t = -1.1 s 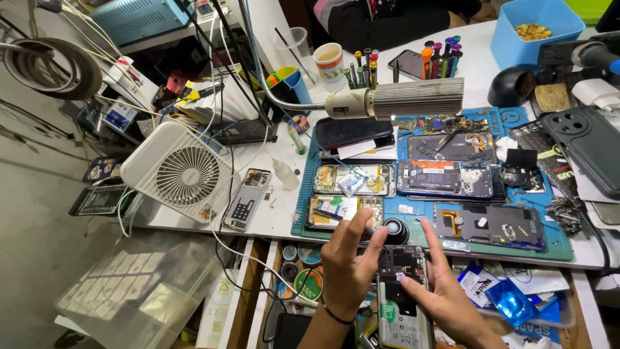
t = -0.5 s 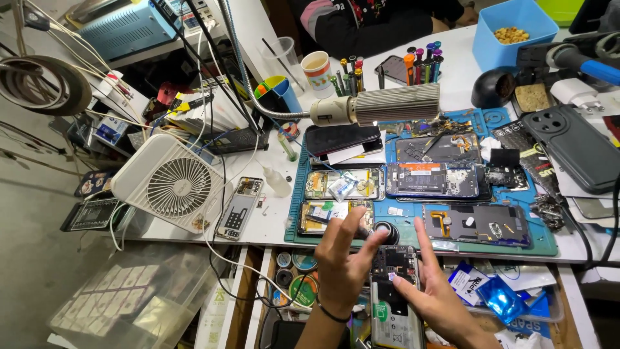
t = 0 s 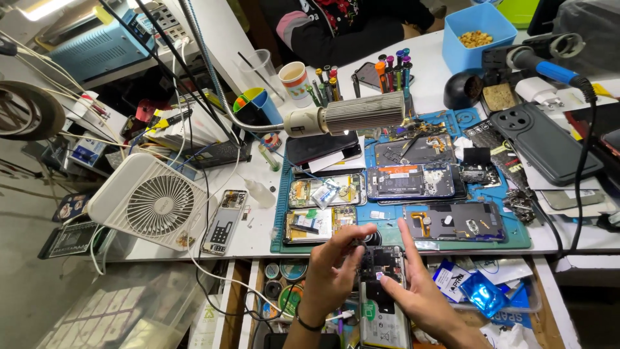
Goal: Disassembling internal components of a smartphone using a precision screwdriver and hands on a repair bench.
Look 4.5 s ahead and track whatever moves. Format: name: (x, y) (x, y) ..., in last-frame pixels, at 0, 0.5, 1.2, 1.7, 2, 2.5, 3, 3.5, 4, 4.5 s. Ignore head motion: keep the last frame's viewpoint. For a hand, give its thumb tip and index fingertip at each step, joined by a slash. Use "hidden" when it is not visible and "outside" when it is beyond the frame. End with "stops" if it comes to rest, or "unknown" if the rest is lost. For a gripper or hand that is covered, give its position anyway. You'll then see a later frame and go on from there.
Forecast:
dark precision screwdriver: (356, 242) (355, 237) (346, 232) (345, 239) (298, 243) (216, 263) (214, 256) (216, 245) (220, 254) (193, 242)
left hand: (362, 248)/(359, 224) (374, 252)/(355, 222) (365, 236)/(346, 215) (363, 244)/(348, 225) (300, 253)/(288, 237) (216, 264)/(198, 256) (216, 255)/(196, 249) (228, 245)/(215, 232) (226, 255)/(220, 255) (200, 241)/(197, 245)
right hand: (379, 278)/(398, 219) (379, 278)/(403, 217) (384, 273)/(407, 215) (382, 278)/(402, 218) (386, 279)/(395, 224) (404, 265)/(400, 269) (400, 268)/(406, 274) (394, 272)/(398, 287) stops

